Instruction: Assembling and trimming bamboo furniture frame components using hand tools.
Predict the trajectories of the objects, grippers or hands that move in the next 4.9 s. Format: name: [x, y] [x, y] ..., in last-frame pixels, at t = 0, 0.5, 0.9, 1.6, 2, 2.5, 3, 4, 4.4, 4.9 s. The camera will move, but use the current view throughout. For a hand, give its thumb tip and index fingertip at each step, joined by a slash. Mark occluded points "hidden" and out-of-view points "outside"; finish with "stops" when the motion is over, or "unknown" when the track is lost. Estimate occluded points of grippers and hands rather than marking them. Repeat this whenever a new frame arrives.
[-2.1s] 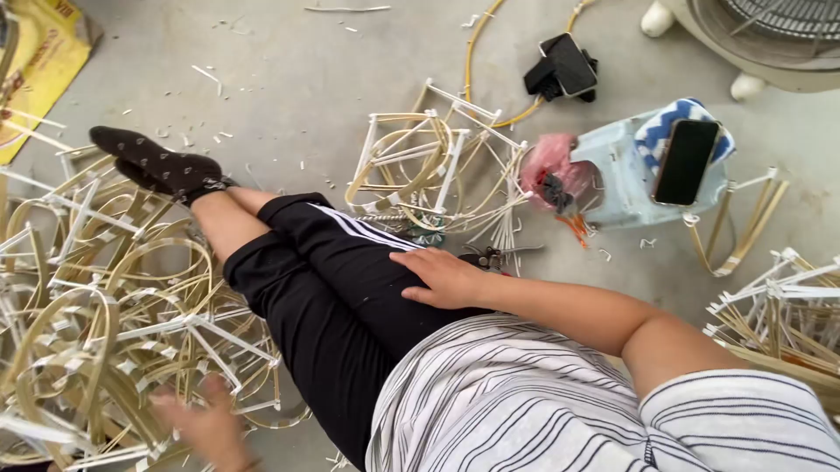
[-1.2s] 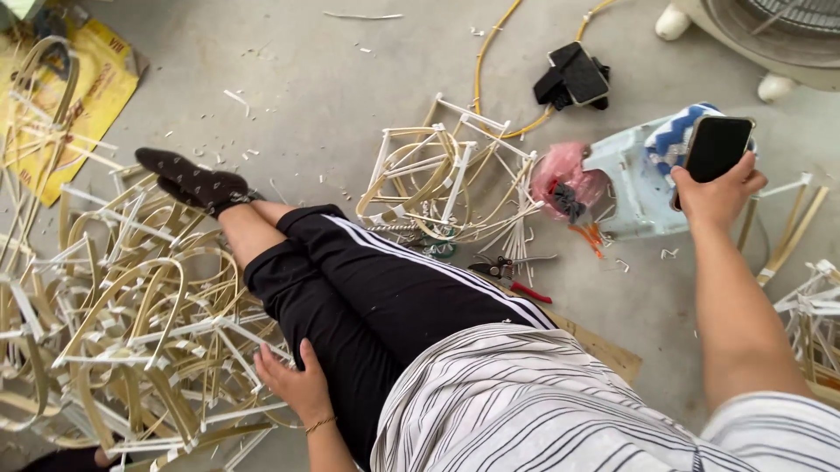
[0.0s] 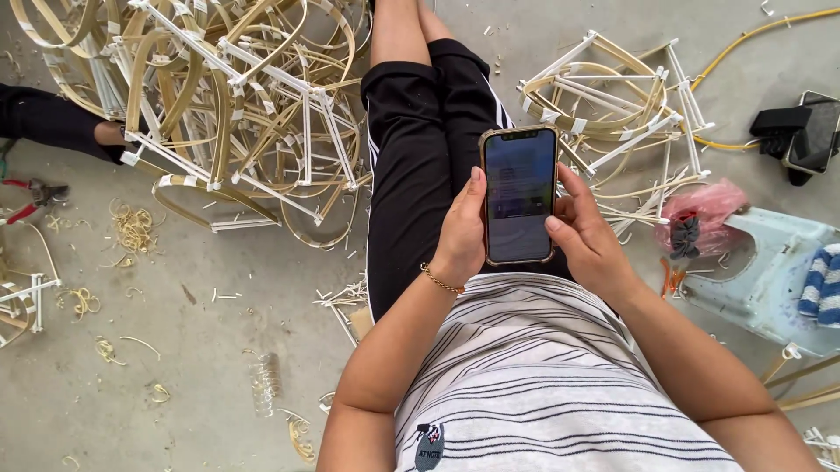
smartphone in gold-edged case: [520, 195] [521, 199] [510, 210] [520, 209] [524, 216] [528, 215] [525, 216] [536, 211] [536, 212] [534, 219]
left hand: [475, 172]/[509, 167] [485, 191]/[502, 158] [479, 173]/[503, 180] [481, 172]/[517, 174] [501, 229]/[511, 177] [502, 200]/[518, 180] [501, 191]/[511, 167] [515, 213]/[513, 164] [518, 202]/[514, 167] [505, 181]/[519, 180]
right hand: [552, 224]/[560, 167] [534, 254]/[557, 172] [538, 255]/[549, 185] [550, 232]/[551, 183] [521, 259]/[543, 194] [529, 257]/[545, 198] [538, 259]/[544, 196] [553, 244]/[557, 190] [548, 247]/[554, 192] [548, 257]/[553, 193]

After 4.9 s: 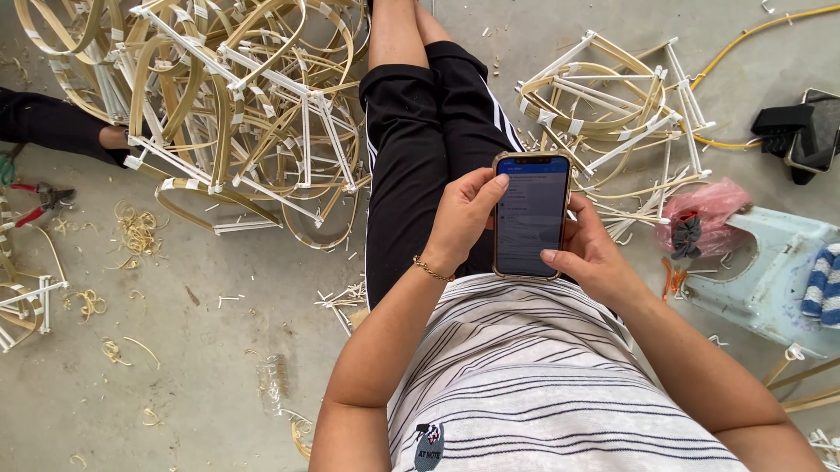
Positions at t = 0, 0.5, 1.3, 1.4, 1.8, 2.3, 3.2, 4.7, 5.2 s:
smartphone in gold-edged case: [532, 216] [533, 213] [541, 210] [541, 211] [533, 210] [532, 223] [644, 217] [775, 283] [767, 281]
left hand: [504, 179]/[518, 179] [504, 175]/[520, 172] [510, 246]/[512, 178] [509, 247]/[512, 178] [498, 212]/[506, 180] [508, 225]/[515, 190] [490, 189]/[488, 154] [384, 203]/[367, 182] [386, 206]/[369, 184]
right hand: [546, 255]/[552, 192] [550, 254]/[554, 187] [553, 256]/[562, 185] [551, 255]/[561, 186] [562, 239]/[557, 190] [561, 186]/[540, 194] [680, 221]/[680, 193] [839, 300]/[826, 307] [762, 301]/[784, 310]

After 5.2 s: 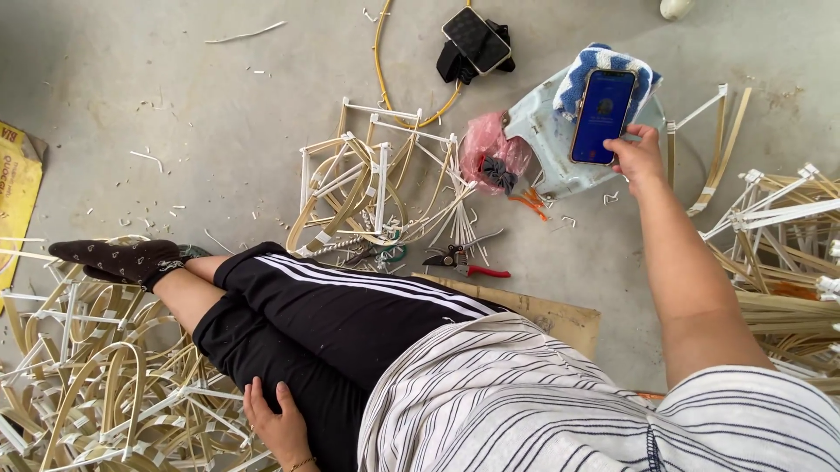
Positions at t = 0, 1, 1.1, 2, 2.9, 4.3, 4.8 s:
smartphone in gold-edged case: [602, 117] [634, 102] stops
U-shaped bamboo frame with white crossbars: hidden [325, 176] [325, 176] [304, 255] [327, 293] [337, 243] [270, 445]
left hand: [279, 384]/[256, 379] [277, 372]/[248, 366] [274, 370]/[246, 365] [242, 365]/[233, 345] [182, 399]/[180, 387] outside/[192, 442] [220, 358]/[247, 348]
right hand: [607, 140]/[632, 127] [397, 198]/[382, 172] [357, 213]/[330, 192] [299, 352]/[250, 332] [311, 348]/[297, 331] [274, 255]/[297, 268] [279, 368]/[284, 363]

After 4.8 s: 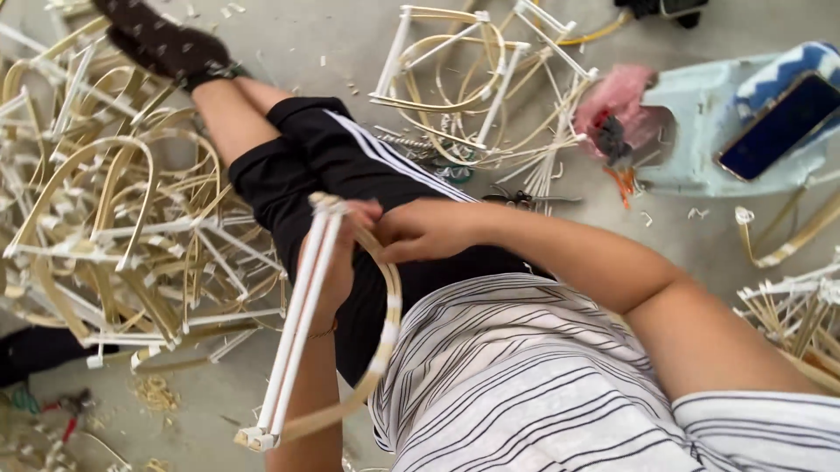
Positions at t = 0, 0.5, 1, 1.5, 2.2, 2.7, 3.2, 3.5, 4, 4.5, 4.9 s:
red-handled pruning shears: [522, 199] [522, 199] [549, 147] [475, 179] [444, 244] [445, 248] [451, 182] [563, 148] hidden hidden hidden
U-shaped bamboo frame with white crossbars: [328, 321] [297, 314] [379, 330] [427, 371] [416, 388] [428, 385] [388, 351] [362, 223] [366, 175] [506, 156] [311, 179]
left hand: [345, 219]/[365, 220] [313, 211]/[337, 225] [383, 237]/[370, 189] [384, 252]/[387, 228] [376, 268]/[387, 248] [388, 268]/[393, 246] [369, 257]/[366, 236] [247, 216]/[244, 191] [231, 203]/[198, 176] [387, 287]/[351, 248] [310, 285]/[276, 259]
right hand: [379, 253]/[376, 250] [552, 222]/[564, 166] [556, 193]/[553, 175] [489, 240]/[477, 219] [497, 264]/[434, 216] [497, 267]/[432, 225] [477, 218]/[467, 196] [587, 181]/[582, 143] [468, 188]/[442, 164] [458, 162]/[437, 147] [441, 195]/[417, 148]

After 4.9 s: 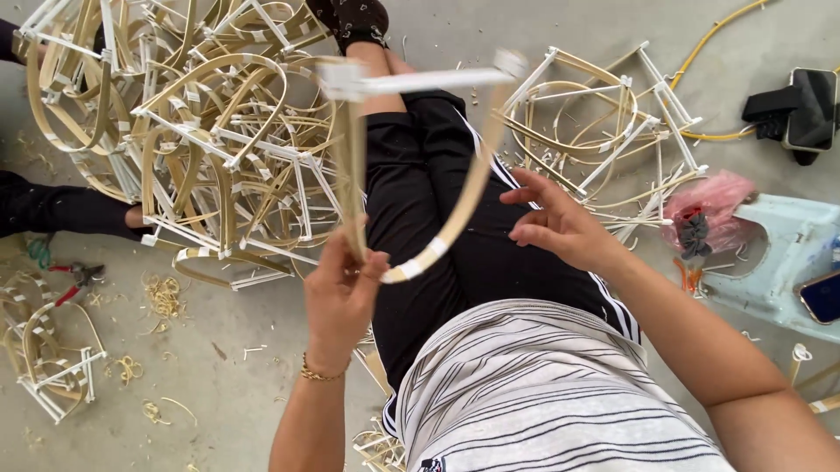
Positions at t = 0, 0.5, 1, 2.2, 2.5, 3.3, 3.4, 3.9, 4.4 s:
U-shaped bamboo frame with white crossbars: [413, 164] [532, 219] [179, 155] hidden hidden hidden hidden hidden hidden
U-shaped bamboo frame with white crossbars: [567, 111] [567, 111] [567, 111] [441, 200] [439, 225] [464, 228] [406, 215] [143, 138] hidden
U-shaped bamboo frame with white crossbars: hidden hidden hidden hidden [564, 147] [564, 147] [564, 147] [574, 130] [497, 208]
left hand: [382, 254]/[363, 220] [465, 308]/[447, 255] [361, 248]/[347, 230] [409, 193]/[421, 180] [366, 182]/[379, 172] [400, 257]/[379, 236] [345, 226]/[344, 215] [341, 225]/[333, 212] [420, 176]/[422, 146]
right hand: [521, 222]/[512, 173] [519, 206]/[505, 192] [554, 183]/[563, 152] [549, 275]/[537, 282] [527, 306]/[526, 299] [547, 201]/[530, 185] [558, 173]/[553, 138] [561, 187]/[566, 186] [656, 208]/[650, 161]

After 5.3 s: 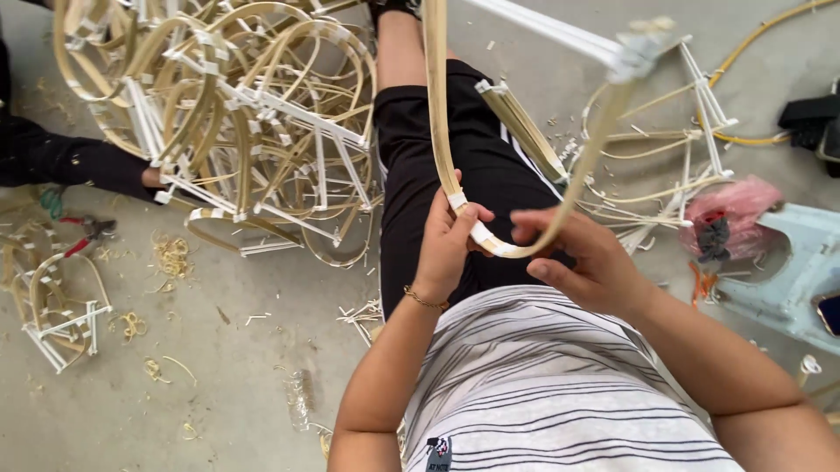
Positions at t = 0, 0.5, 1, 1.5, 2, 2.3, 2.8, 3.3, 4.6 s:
gray work glove: [711, 237] [711, 237] [711, 237] [682, 229] [579, 210] [556, 209] [566, 208] [564, 176] [558, 182]
U-shaped bamboo frame with white crossbars: [532, 125] [507, 146] [507, 141] [521, 143] [548, 141] [546, 143] [265, 107] [240, 133] [267, 162]
left hand: [473, 204]/[461, 171] [493, 224]/[501, 199] [510, 233]/[520, 204] [509, 226]/[516, 198] [517, 222]/[521, 200] [517, 222]/[522, 199] [312, 143]/[313, 122] [319, 180]/[337, 145] [297, 115]/[313, 128]
right hand: [540, 258]/[530, 223] [612, 262]/[618, 249] [632, 249]/[645, 242] [675, 240]/[697, 229] [613, 182]/[615, 188] [553, 192]/[541, 182] [580, 194]/[550, 171] [560, 141]/[546, 152] [559, 146]/[542, 162]

